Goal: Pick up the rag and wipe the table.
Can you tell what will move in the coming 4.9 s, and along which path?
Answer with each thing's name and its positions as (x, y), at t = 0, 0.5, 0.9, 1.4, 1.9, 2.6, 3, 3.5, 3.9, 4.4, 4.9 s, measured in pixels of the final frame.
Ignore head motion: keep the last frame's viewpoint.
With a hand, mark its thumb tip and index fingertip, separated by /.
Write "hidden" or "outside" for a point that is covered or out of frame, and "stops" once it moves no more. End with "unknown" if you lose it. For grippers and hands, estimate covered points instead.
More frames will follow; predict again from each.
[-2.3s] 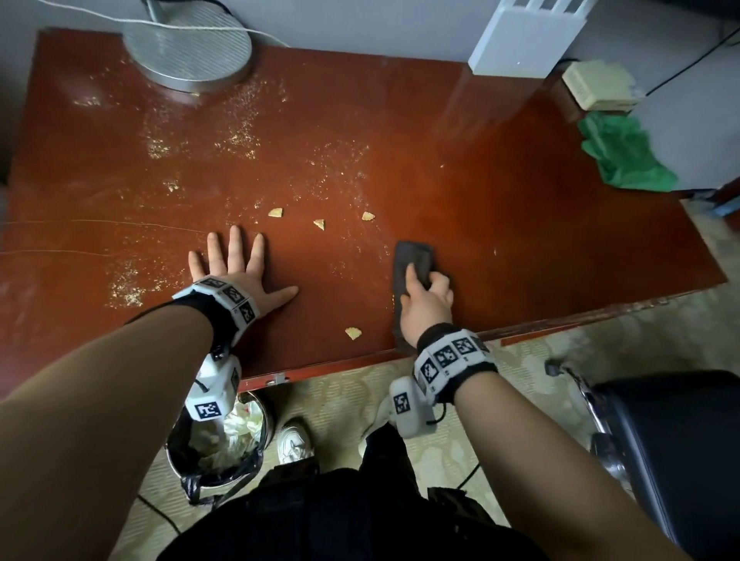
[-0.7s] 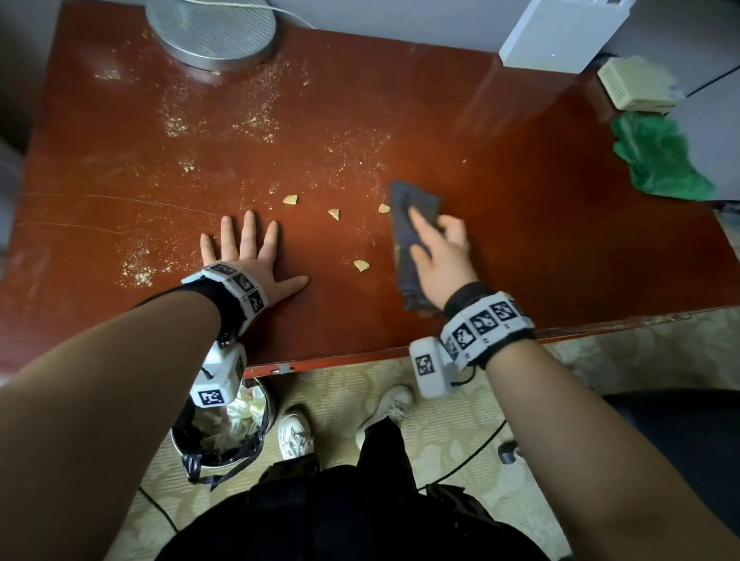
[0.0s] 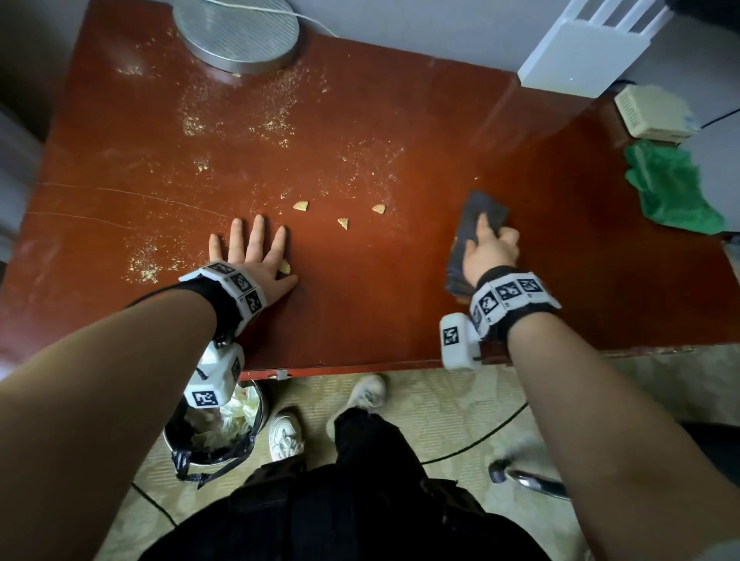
dark gray rag: (474, 237) (417, 198) (450, 166) (472, 137) (450, 113) (440, 60) (425, 63) (322, 57) (350, 61) (322, 92) (300, 151)
left hand: (299, 274)/(284, 229) (315, 246)/(272, 186) (320, 218)/(282, 172) (322, 184)/(288, 140) (326, 171)/(289, 124) (326, 165)/(291, 106) (327, 163)/(292, 105) (325, 164)/(291, 106) (324, 161)/(292, 107) (206, 212)/(150, 174) (213, 226)/(155, 188)
right hand: (471, 240)/(481, 216) (427, 197)/(416, 172) (450, 191)/(440, 162) (465, 157)/(465, 135) (446, 123)/(445, 105) (437, 76)/(438, 58) (422, 75)/(419, 57) (333, 70)/(319, 53) (357, 81)/(343, 54) (333, 95)/(314, 79) (320, 145)/(290, 137)

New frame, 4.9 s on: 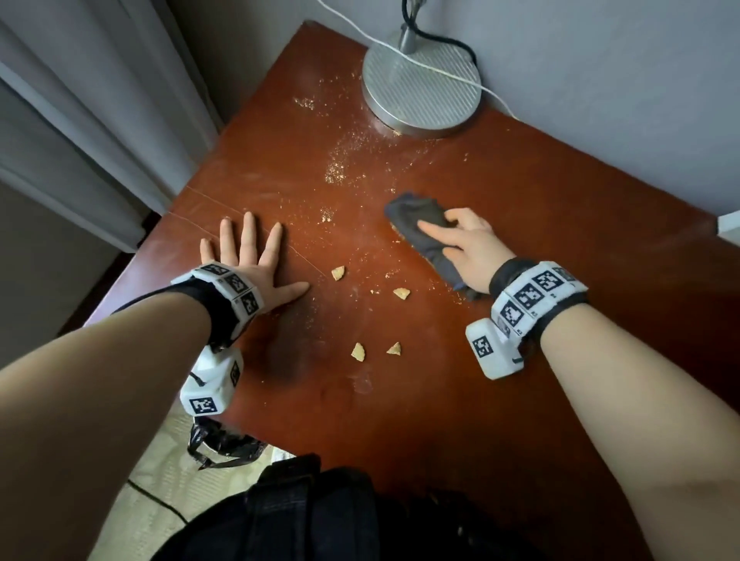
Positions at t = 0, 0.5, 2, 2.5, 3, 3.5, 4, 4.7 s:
dark gray rag: (425, 237) (411, 276) (435, 209) (436, 236) (545, 153) (525, 185) (423, 220) (414, 338)
left hand: (311, 284)/(278, 225) (313, 286)/(279, 225) (345, 278)/(305, 190) (344, 277)/(304, 188) (349, 274)/(305, 188) (348, 276)/(306, 188) (347, 277)/(305, 188) (202, 360)/(221, 282)
right hand: (449, 241)/(422, 219) (421, 280)/(418, 255) (457, 210)/(430, 198) (466, 244)/(429, 230) (545, 176)/(545, 151) (541, 196)/(521, 170) (447, 241)/(417, 220) (403, 359)/(415, 322)

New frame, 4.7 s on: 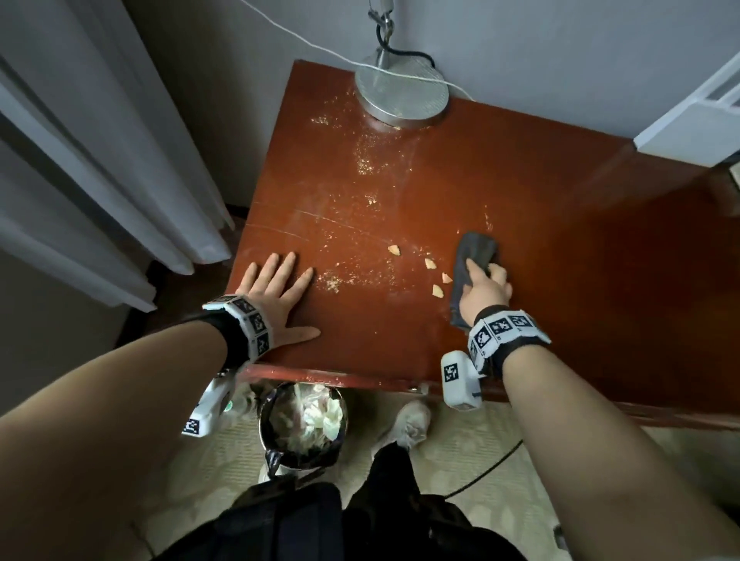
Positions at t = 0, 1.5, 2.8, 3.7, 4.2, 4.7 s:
dark gray rag: (472, 268) (471, 237) (337, 253) (318, 329) (316, 351) (301, 318)
cracker piece: (394, 250) (394, 250) (321, 268) (282, 336) (276, 346) (276, 346)
cracker piece: (446, 278) (446, 278) (446, 278) (315, 359) hidden hidden
cracker piece: (430, 264) (430, 264) (430, 264) (302, 344) (297, 364) hidden
cracker piece: (437, 290) (437, 290) (437, 290) (303, 380) hidden hidden
left hand: (320, 330)/(311, 267) (309, 369)/(304, 272) (272, 374)/(258, 287) stops
right hand: (471, 286)/(466, 259) (474, 247)/(468, 227) (355, 271)/(337, 252) (344, 361)/(315, 340) (346, 380)/(318, 366) (335, 342)/(301, 326)

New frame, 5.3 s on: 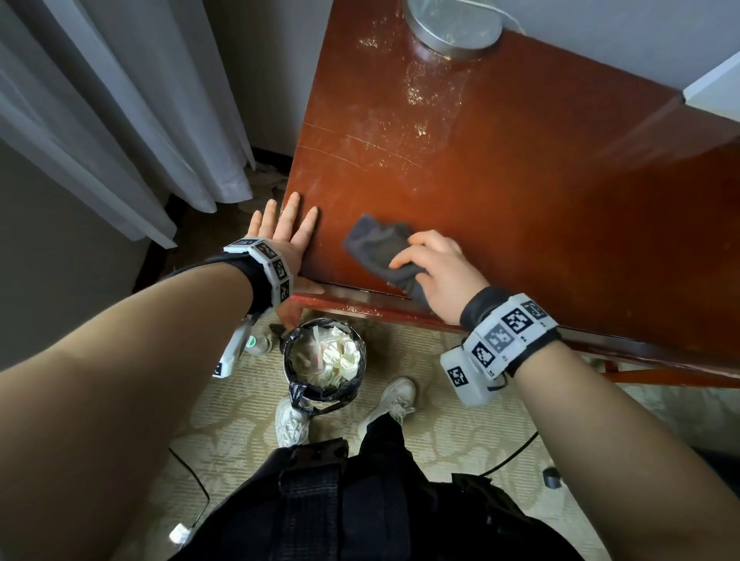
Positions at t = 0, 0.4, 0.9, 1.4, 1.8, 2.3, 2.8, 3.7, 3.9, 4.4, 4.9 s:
dark gray rag: (387, 253) (402, 244) (469, 232) (493, 218) (348, 259) (233, 265) (265, 257) (459, 186) (340, 161) (365, 186) (377, 180)
left hand: (328, 294)/(314, 208) (319, 298)/(313, 207) (331, 287)/(316, 208) (330, 265)/(312, 207) (274, 311)/(243, 242) (227, 334)/(186, 268) (210, 327)/(172, 266) (317, 252)/(301, 194) (286, 233)/(254, 174) (335, 172)/(299, 113) (398, 213)/(381, 158)
right hand: (432, 270)/(394, 261) (424, 275)/(395, 243) (459, 260)/(462, 224) (479, 232)/(493, 207) (359, 270)/(349, 243) (267, 278)/(229, 245) (273, 274)/(262, 245) (452, 199)/(453, 181) (332, 172)/(336, 154) (378, 164)/(365, 149) (461, 145)/(468, 121)

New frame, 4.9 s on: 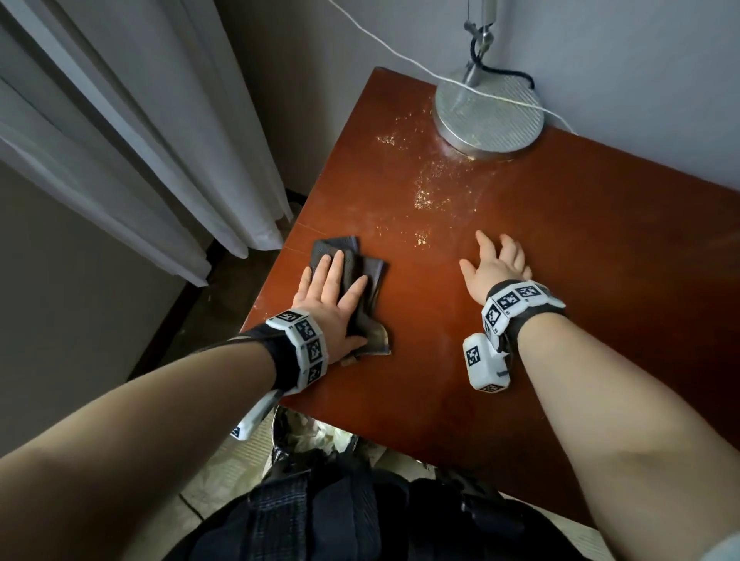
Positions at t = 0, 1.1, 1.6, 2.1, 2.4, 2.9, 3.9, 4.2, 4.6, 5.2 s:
dark gray rag: (354, 295) (330, 206) (307, 228) (404, 278) (333, 220) (436, 254) (338, 184) (428, 185) (440, 184) (403, 173)
left hand: (369, 335)/(364, 271) (328, 221)/(322, 197) (296, 260)/(304, 228) (371, 308)/(409, 274) (313, 251)/(332, 199) (407, 286)/(440, 228) (320, 206)/(330, 164) (410, 199)/(423, 154) (394, 218)/(441, 169) (368, 191)/(402, 151)
right hand: (464, 260)/(479, 232) (498, 253)/(522, 229) (497, 254)/(523, 230) (497, 253)/(522, 230) (497, 253)/(522, 230) (496, 252)/(522, 228) (497, 252)/(522, 228) (497, 252)/(522, 228) (495, 253)/(521, 228) (492, 182)/(529, 171)

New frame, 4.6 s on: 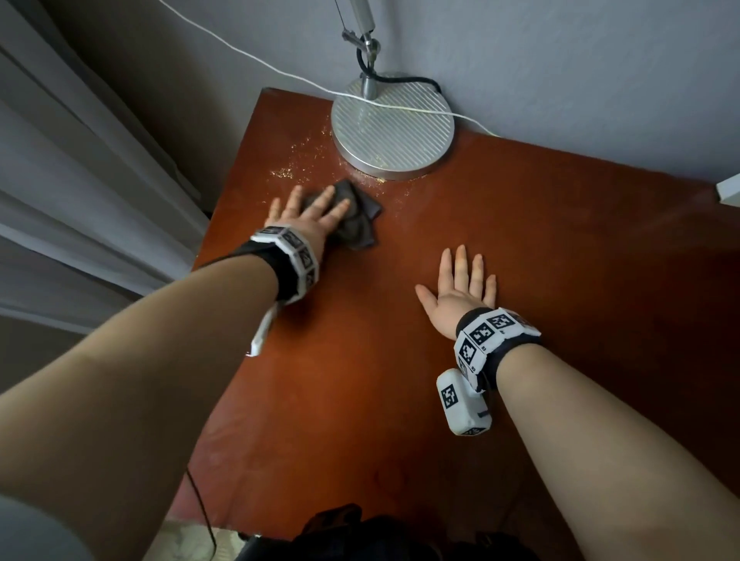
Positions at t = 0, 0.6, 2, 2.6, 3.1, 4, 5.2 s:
dark gray rag: (348, 216) (303, 212) (332, 165) (293, 98) (321, 160) (324, 255) (387, 196)
left hand: (302, 263)/(347, 200) (267, 238)/(297, 187) (313, 178)/(331, 140) (270, 125)/(279, 73) (304, 168)/(319, 136) (305, 274)/(301, 213) (309, 279)/(270, 217)
right hand: (418, 286)/(445, 251) (408, 203)/(447, 184) (409, 199)/(445, 179) (410, 199)/(446, 179) (409, 197)/(445, 180) (397, 204)/(415, 174) (366, 218)/(366, 186)

